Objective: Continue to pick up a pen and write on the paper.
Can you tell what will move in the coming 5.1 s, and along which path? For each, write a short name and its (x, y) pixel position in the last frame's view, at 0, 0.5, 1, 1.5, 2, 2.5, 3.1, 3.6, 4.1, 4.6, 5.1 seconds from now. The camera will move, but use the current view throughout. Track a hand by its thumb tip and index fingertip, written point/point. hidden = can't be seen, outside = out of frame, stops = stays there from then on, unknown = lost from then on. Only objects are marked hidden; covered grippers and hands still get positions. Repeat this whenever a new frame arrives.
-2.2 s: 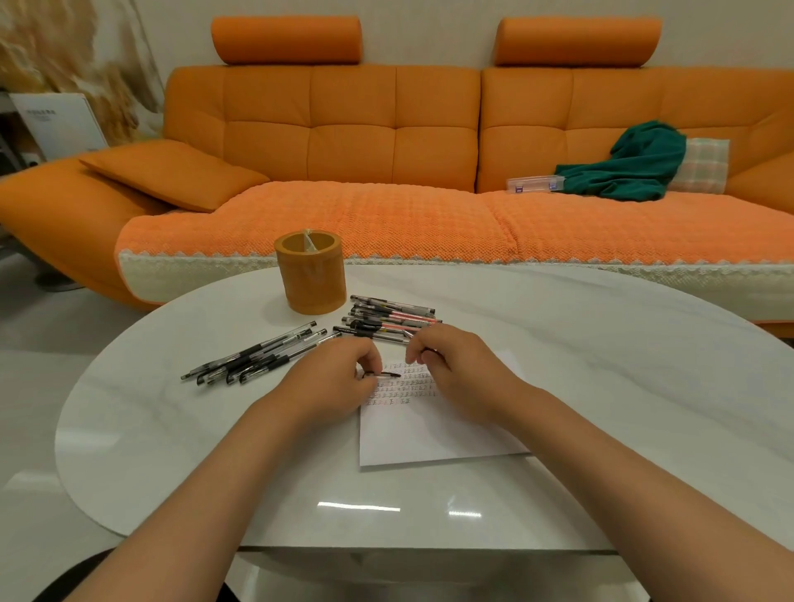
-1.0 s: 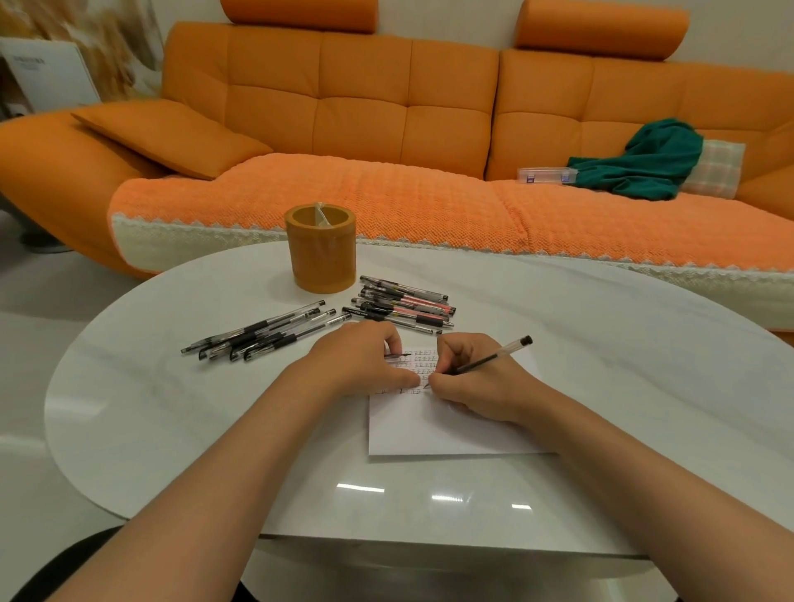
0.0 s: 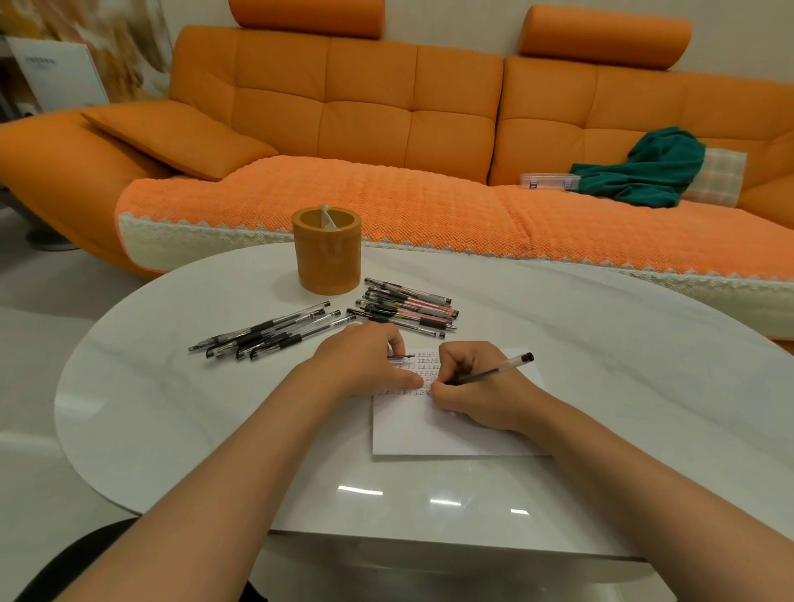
clear gel pen with black grip: (486, 371) (486, 372) (485, 372) (484, 344) (457, 345) (450, 351) (469, 362) (450, 358) (435, 323) (383, 320) (389, 314)
black gel pen with labelled barrel: (301, 336) (301, 336) (301, 336) (301, 336) (301, 336) (301, 336) (301, 336) (301, 336) (308, 332) (314, 328) (316, 329)
clear pen cap with black clip: (401, 357) (400, 356) (400, 357) (398, 358) (396, 341) (412, 349) (426, 383) (409, 356) hidden hidden hidden
left hand: (423, 380)/(403, 353) (424, 379)/(404, 352) (424, 379)/(404, 352) (412, 368)/(405, 353) (394, 342)/(404, 337) (408, 348)/(418, 345) (439, 367)/(445, 373) (414, 342)/(424, 352) (363, 327)/(369, 313) (305, 325)/(318, 317) (316, 320)/(331, 316)
right hand: (435, 388)/(448, 390) (434, 387)/(447, 387) (436, 392)/(451, 391) (461, 335)/(438, 315) (450, 349)/(443, 328) (447, 352)/(431, 343) (408, 378)/(472, 380) (418, 368)/(436, 352) (457, 331)/(434, 319) (394, 319)/(378, 314) (397, 316)/(390, 303)

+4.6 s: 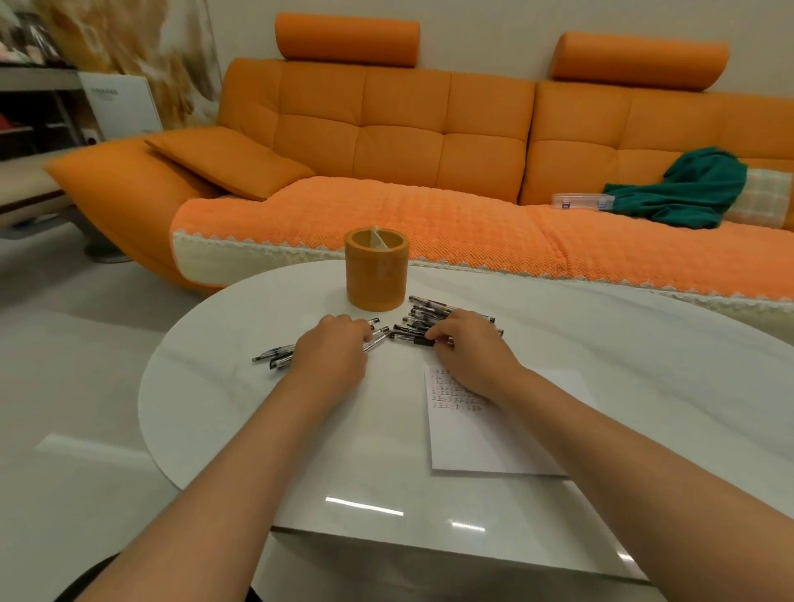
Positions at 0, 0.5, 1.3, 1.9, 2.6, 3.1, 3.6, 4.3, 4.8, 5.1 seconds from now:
clear gel pen with black grip: (432, 338) (437, 331) (452, 332) stops
black gel pen with labelled barrel: (370, 344) (372, 344) (491, 367) (518, 371) (533, 377) (527, 377) (524, 378) (549, 387) stops
clear pen cap with black clip: hidden hidden hidden (469, 361) (476, 370) (470, 376) (462, 377) stops
left hand: (359, 340)/(370, 333) (371, 335)/(383, 332) (455, 362)/(462, 362) (483, 369)/(489, 358) (484, 364)/(486, 365) (461, 364)/(470, 362) (474, 387)/(461, 375) (476, 395)/(457, 372) stops
right hand: (442, 337)/(426, 331) (445, 334)/(438, 321) (524, 361)/(506, 355) (494, 367)/(480, 364) (491, 366)/(487, 376) (509, 373)/(490, 353) (500, 373)/(479, 343) (497, 403)/(507, 401) stops

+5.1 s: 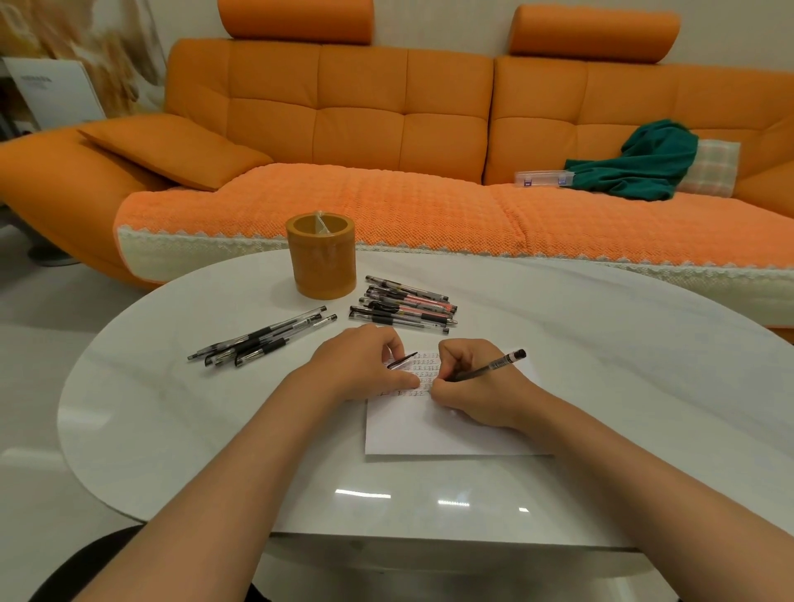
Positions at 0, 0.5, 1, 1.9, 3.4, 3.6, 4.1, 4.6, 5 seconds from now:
black gel pen with labelled barrel: (480, 370) (482, 369) (484, 371) (484, 342) (463, 362) (464, 368) (432, 344) (464, 303) (470, 309)
clear pen cap with black clip: (402, 360) (402, 360) (402, 360) (402, 359) (425, 379) (427, 383) (401, 340) (442, 286) (455, 294)
left hand: (421, 378)/(404, 354) (421, 377)/(404, 354) (421, 378)/(404, 354) (411, 371)/(406, 357) (436, 365)/(419, 389) (433, 369)/(425, 397) (372, 315)/(375, 321) (296, 318)/(310, 307) (321, 316)/(322, 310)
right hand: (435, 385)/(452, 385) (435, 386)/(449, 386) (434, 388)/(449, 388) (450, 344)/(432, 327) (407, 383)/(461, 380) (413, 380)/(465, 385) (451, 352)/(422, 339) (473, 301)/(462, 293) (474, 308)/(471, 312)

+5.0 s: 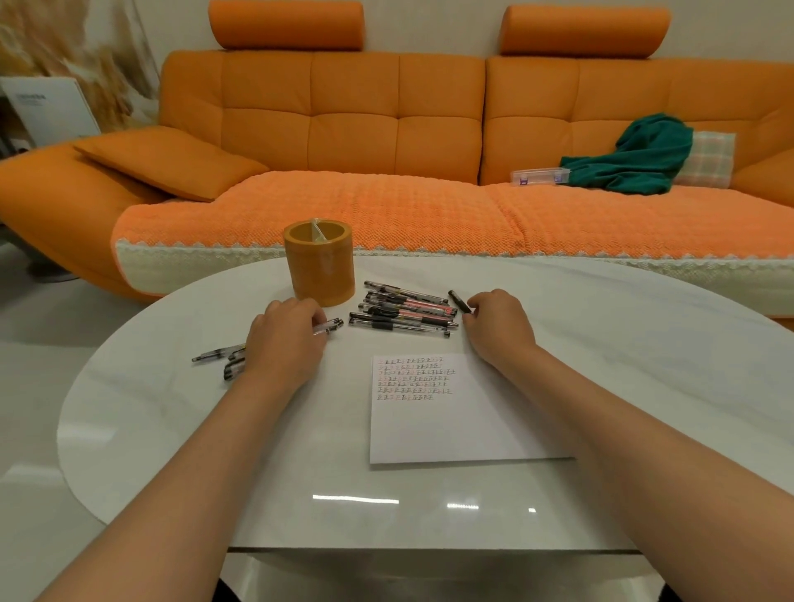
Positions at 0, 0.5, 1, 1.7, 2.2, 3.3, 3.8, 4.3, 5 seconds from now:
clear gel pen with black grip: (304, 338) (311, 329) (364, 336) (396, 343) (431, 360) (464, 353) (480, 348) (493, 370) (491, 380)
clear pen cap with black clip: hidden hidden hidden (367, 346) (400, 356) (414, 357) (415, 382) stops
left hand: (321, 324)/(321, 318) (336, 310)/(338, 306) (381, 335)/(378, 320) (382, 348)/(384, 333) (399, 355)/(403, 347) (407, 360)/(408, 358) (427, 380)/(416, 360) (423, 386)/(412, 366) (426, 388)/(412, 367)
right hand: (475, 310)/(472, 314) (394, 317)/(385, 297) (387, 331)/(378, 329) (405, 347)/(397, 334) (423, 364)/(416, 351) (465, 345)/(438, 318) (447, 361)/(432, 340) (450, 393)/(454, 392) (443, 398)/(456, 395)

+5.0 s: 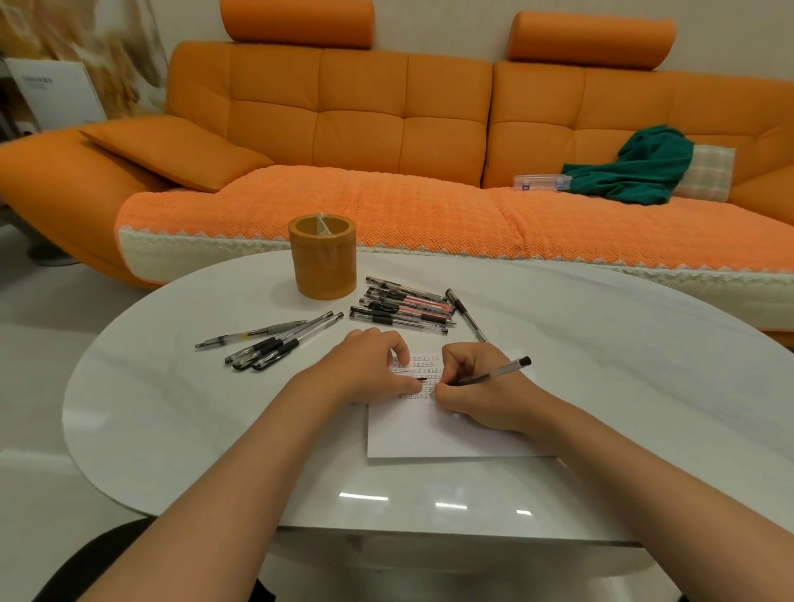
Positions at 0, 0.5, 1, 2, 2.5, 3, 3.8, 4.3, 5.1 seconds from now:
clear gel pen with black grip: (486, 375) (489, 377) (490, 374) (497, 348) (452, 332) (456, 356) (466, 365) (422, 338) (390, 328)
clear pen cap with black clip: (414, 379) (415, 379) (414, 379) (414, 378) (410, 366) (420, 361) (426, 383) (387, 333) (355, 320)
left hand: (423, 381)/(410, 360) (423, 381)/(410, 360) (423, 381)/(410, 359) (424, 380)/(412, 360) (408, 367)/(408, 358) (417, 369)/(417, 357) (437, 370)/(435, 387) (381, 316)/(383, 322) (295, 334)/(305, 332)
right hand: (439, 391)/(452, 388) (439, 392)/(453, 392) (440, 389)/(453, 389) (454, 352)/(441, 345) (454, 335)/(453, 319) (447, 352)/(431, 350) (416, 374)/(470, 379) (440, 342)/(425, 332) (404, 326)/(394, 318)

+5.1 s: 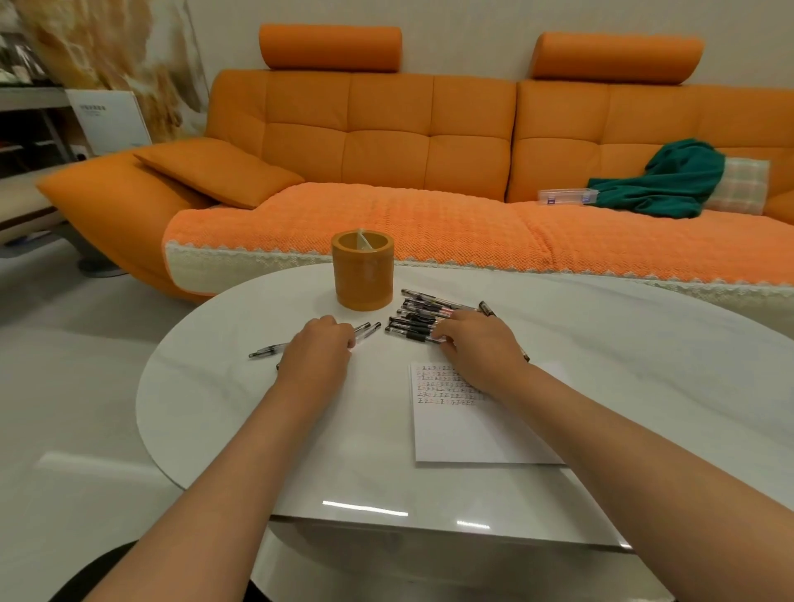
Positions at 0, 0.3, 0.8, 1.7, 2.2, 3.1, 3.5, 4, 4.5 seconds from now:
clear gel pen with black grip: (347, 343) (346, 352) (399, 344) (483, 360) (506, 366) (510, 374) (532, 373) (538, 376) (536, 379)
clear pen cap with black clip: hidden hidden hidden (445, 354) (451, 361) (446, 378) stops
left hand: (340, 342)/(348, 341) (332, 347)/(341, 352) (389, 343)/(398, 335) (458, 354)/(460, 347) (460, 354)/(461, 358) (459, 376)/(450, 368) (463, 385)/(450, 366) (470, 391)/(450, 366) (469, 391)/(449, 365)
right hand: (442, 336)/(432, 329) (442, 335)/(434, 323) (417, 342)/(406, 331) (461, 356)/(460, 364) (468, 357)/(479, 370) (497, 377)/(465, 348) (491, 388)/(483, 383) (487, 394)/(499, 394) (484, 398)/(501, 396)

